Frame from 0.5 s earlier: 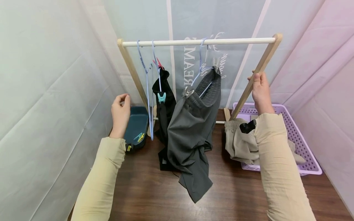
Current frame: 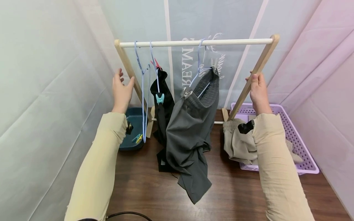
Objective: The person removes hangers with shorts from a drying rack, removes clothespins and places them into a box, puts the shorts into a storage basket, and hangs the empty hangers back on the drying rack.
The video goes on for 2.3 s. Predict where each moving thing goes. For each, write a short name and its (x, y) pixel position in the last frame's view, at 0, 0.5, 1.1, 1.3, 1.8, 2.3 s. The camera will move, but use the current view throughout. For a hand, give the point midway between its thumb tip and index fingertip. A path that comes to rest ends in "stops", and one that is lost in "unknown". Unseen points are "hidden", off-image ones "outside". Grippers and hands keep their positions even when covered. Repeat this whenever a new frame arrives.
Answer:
left hand: (127, 71) (132, 59) (132, 62) stops
right hand: (256, 71) (256, 70) (258, 72) (266, 72) (218, 78) (193, 81)

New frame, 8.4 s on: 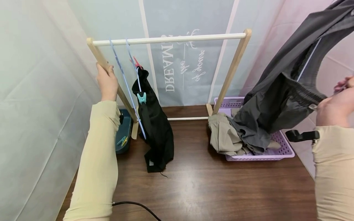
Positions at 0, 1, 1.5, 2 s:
light blue wire hanger: hidden (290, 103) (283, 106) (294, 105)
gray plastic clothespin: hidden (281, 62) (271, 69) (285, 65)

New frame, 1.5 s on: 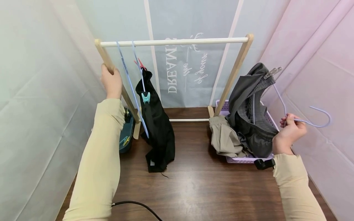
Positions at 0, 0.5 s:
light blue wire hanger: (284, 109) (295, 108)
gray plastic clothespin: (273, 72) (287, 69)
left hand: (111, 61) (99, 46)
right hand: (295, 114) (305, 112)

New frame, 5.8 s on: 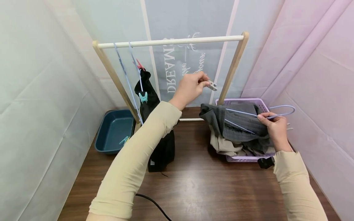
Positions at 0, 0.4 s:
gray plastic clothespin: (212, 85) (203, 65)
left hand: (213, 82) (203, 62)

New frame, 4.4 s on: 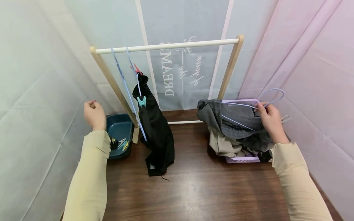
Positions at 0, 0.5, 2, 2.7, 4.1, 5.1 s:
dark gray shorts: (235, 123) (237, 122) (241, 123) (238, 125) (242, 120) (244, 128)
light blue wire hanger: (250, 107) (248, 103) (236, 106) (232, 108) (229, 100) (203, 112)
silver metal clothespin: (285, 119) (281, 110) (270, 102) (265, 102) (259, 100) (242, 105)
left hand: (95, 101) (128, 83) (212, 110) (214, 115) (225, 101) (250, 100)
right hand: (262, 105) (257, 98) (242, 99) (243, 99) (265, 106) (252, 110)

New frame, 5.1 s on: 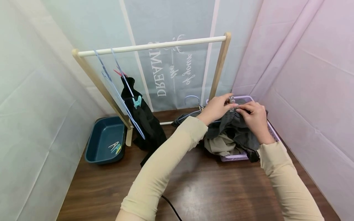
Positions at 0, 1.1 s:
light blue wire hanger: (195, 111) (219, 109)
silver metal clothespin: (232, 103) (223, 99)
left hand: (240, 98) (228, 92)

